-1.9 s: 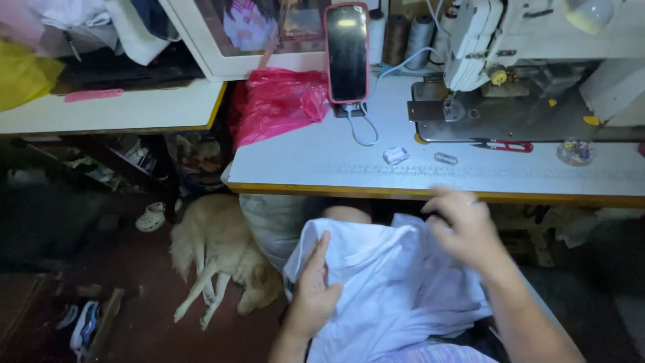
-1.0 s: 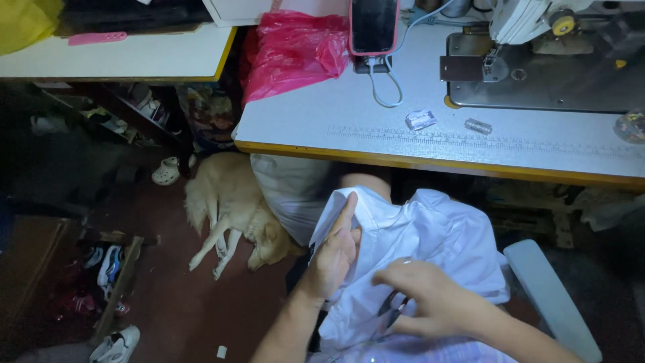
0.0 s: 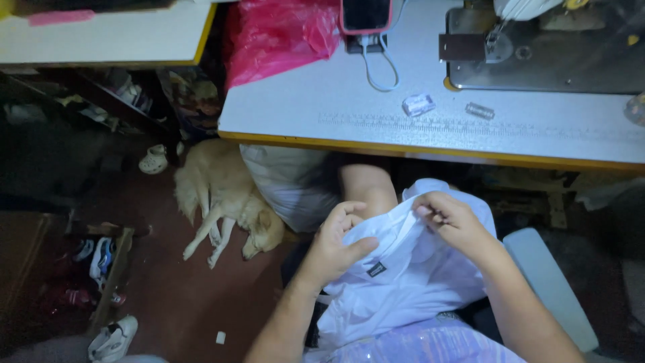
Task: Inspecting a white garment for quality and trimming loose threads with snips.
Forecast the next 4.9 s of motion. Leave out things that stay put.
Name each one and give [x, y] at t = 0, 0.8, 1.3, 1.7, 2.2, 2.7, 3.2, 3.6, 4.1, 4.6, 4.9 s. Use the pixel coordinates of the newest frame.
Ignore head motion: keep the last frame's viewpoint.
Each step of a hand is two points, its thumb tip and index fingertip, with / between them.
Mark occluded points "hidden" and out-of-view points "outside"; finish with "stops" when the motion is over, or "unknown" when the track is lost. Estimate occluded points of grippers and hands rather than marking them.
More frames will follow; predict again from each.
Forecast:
white garment: [408, 262] [419, 244] [417, 241] [417, 233] [415, 231] [417, 229] [419, 230] [421, 226] [420, 228] [423, 229] [419, 225]
red and black thread snips: [433, 217] [408, 265] [407, 256] [402, 248] [399, 247] [391, 243] [390, 244] [406, 246] [398, 244] [390, 242] [411, 241]
left hand: [377, 243]/[364, 208] [373, 240]/[386, 235] [376, 248]/[379, 230] [376, 246]/[376, 228] [377, 248]/[376, 229] [378, 248]/[376, 228] [379, 251]/[378, 232] [374, 246]/[374, 227] [377, 246]/[376, 229] [377, 250]/[380, 234] [370, 247]/[374, 231]
right hand: [420, 210]/[415, 208] [404, 248]/[381, 261] [400, 265]/[398, 256] [397, 259]/[400, 244] [394, 257]/[399, 244] [395, 254]/[395, 249] [393, 254]/[394, 252] [403, 258]/[406, 248] [395, 256]/[400, 246] [395, 252]/[397, 251] [408, 249]/[411, 244]

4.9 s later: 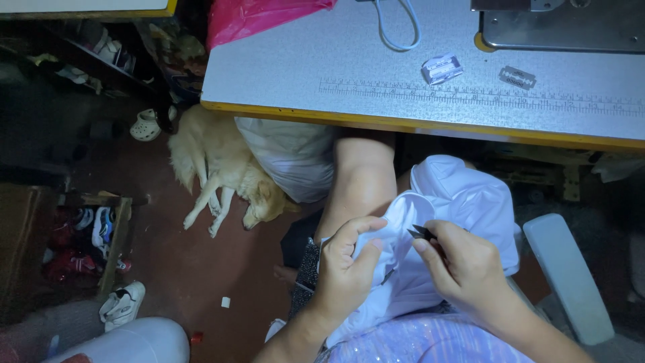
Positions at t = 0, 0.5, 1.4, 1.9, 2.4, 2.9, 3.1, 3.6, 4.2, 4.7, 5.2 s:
white garment: [435, 218] [440, 221] [441, 222] [442, 222] [440, 225] [440, 225] [441, 225] [444, 225] stops
red and black thread snips: [426, 237] [415, 242] [415, 242] [403, 239] [417, 245] [414, 243] [407, 243] [405, 245] [421, 245] stops
left hand: [377, 241]/[382, 222] [386, 242]/[387, 228] [389, 244]/[390, 228] [390, 246]/[390, 226] [389, 246]/[386, 227] [391, 247]/[388, 229] [390, 247]/[388, 228] [392, 250]/[394, 230] stops
right hand: [420, 243]/[424, 235] [409, 251]/[415, 239] [409, 249]/[416, 238] [407, 246]/[411, 249] [413, 255]/[420, 245] [413, 252]/[419, 244] [413, 251]/[418, 254] [411, 251]/[418, 255] [415, 254]/[421, 247] stops

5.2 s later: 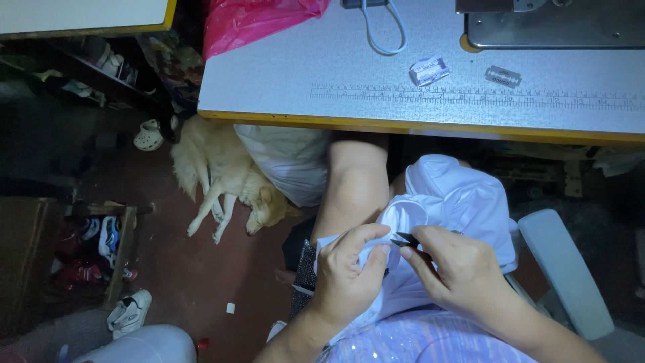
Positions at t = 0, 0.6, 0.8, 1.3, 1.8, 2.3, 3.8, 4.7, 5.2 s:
white garment: [436, 222] [437, 221] [437, 221] [438, 221] [441, 223] [438, 220] [438, 223] [438, 224] [417, 249]
red and black thread snips: [411, 242] [411, 242] [409, 242] [408, 242] [396, 242] [422, 240] [406, 244] [398, 243] [448, 225]
left hand: [382, 244]/[385, 229] [384, 247]/[386, 231] [386, 249]/[386, 231] [388, 251]/[388, 233] [383, 252]/[385, 229] [382, 244]/[381, 224] [386, 249]/[388, 238] [390, 248]/[385, 242] [385, 249]/[384, 231]
right hand: [406, 251]/[415, 247] [407, 250]/[413, 243] [406, 251]/[410, 244] [403, 251]/[407, 244] [403, 247]/[408, 247] [417, 249]/[423, 241] [405, 252]/[408, 247] [409, 245]/[410, 248] [430, 234]/[436, 221]

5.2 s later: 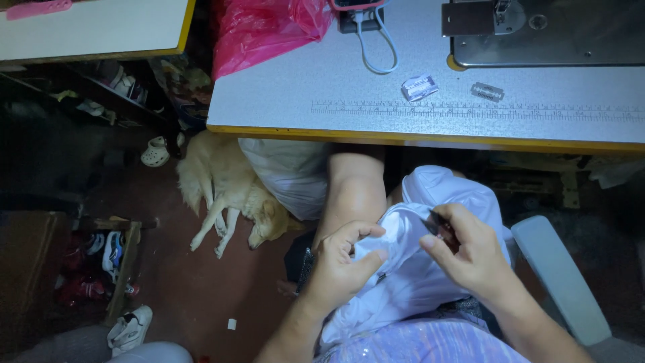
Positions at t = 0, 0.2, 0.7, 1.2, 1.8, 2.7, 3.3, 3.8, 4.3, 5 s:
white garment: [413, 252] [416, 259] [406, 251] [419, 244] [405, 255] [406, 228] [407, 227] [410, 226] stops
red and black thread snips: [441, 229] [437, 213] [426, 253] [369, 291] [379, 273] [393, 245] [395, 244] [392, 240] [388, 238] [396, 244]
left hand: [382, 253]/[382, 235] [376, 245]/[385, 220] [338, 169]/[365, 166] [349, 230]/[343, 214] [353, 240]/[353, 217] [365, 249]/[355, 223] [367, 247]/[358, 225] [371, 248]/[366, 230] [372, 249]/[369, 234] [367, 248]/[362, 228]
right hand: [425, 238]/[430, 225] [406, 222]/[410, 194] [429, 247]/[417, 231] [371, 293]/[356, 282] [455, 206]/[433, 190] [389, 256]/[391, 238] [393, 254]/[395, 239] [389, 250]/[392, 238] [391, 245]/[389, 239] [397, 254]/[396, 242]

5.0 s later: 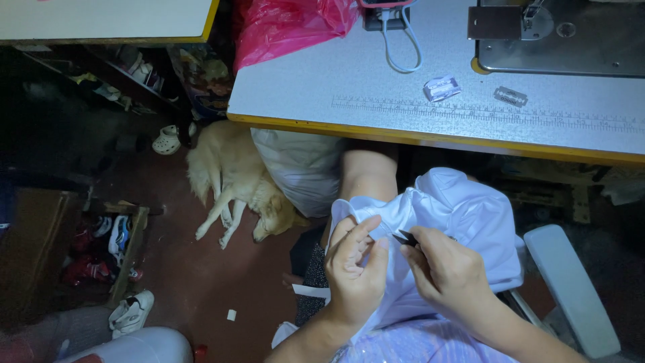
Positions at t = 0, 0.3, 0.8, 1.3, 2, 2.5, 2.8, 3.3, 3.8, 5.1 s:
red and black thread snips: [409, 240] [408, 236] [409, 237] [409, 238] [411, 238] [411, 236] [410, 236] [423, 233] [413, 245] [409, 237]
left hand: [381, 241]/[378, 220] [387, 244]/[383, 223] [387, 246]/[381, 223] [389, 247]/[382, 223] [391, 247]/[383, 225] [392, 248]/[383, 226] [392, 248]/[387, 227] [386, 242]/[375, 213] [383, 244]/[368, 210] [388, 242]/[364, 214]

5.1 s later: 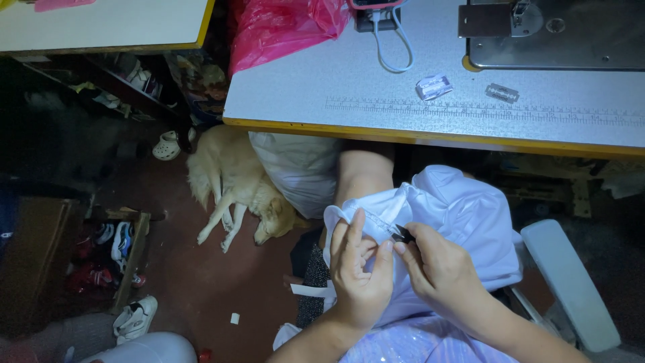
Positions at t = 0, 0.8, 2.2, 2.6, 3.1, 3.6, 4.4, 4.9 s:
white garment: [428, 220] [428, 223] [428, 223] [429, 224] [431, 223] [429, 223] [431, 225] [413, 233]
red and black thread snips: [404, 236] [405, 240] [409, 241] [409, 241] [402, 238] [408, 241] [405, 242] [426, 227]
left hand: [383, 242]/[358, 214] [379, 240]/[363, 214] [383, 244]/[361, 218] [385, 244]/[365, 221] [384, 244]/[368, 224] [376, 242]/[366, 221] [383, 243]/[374, 225] [379, 243]/[365, 218]
right hand: [400, 248]/[405, 234] [404, 251]/[407, 241] [406, 251]/[409, 239] [407, 251]/[409, 239] [407, 247]/[406, 247] [408, 251]/[410, 239] [405, 251]/[407, 241] [419, 238]/[420, 226]

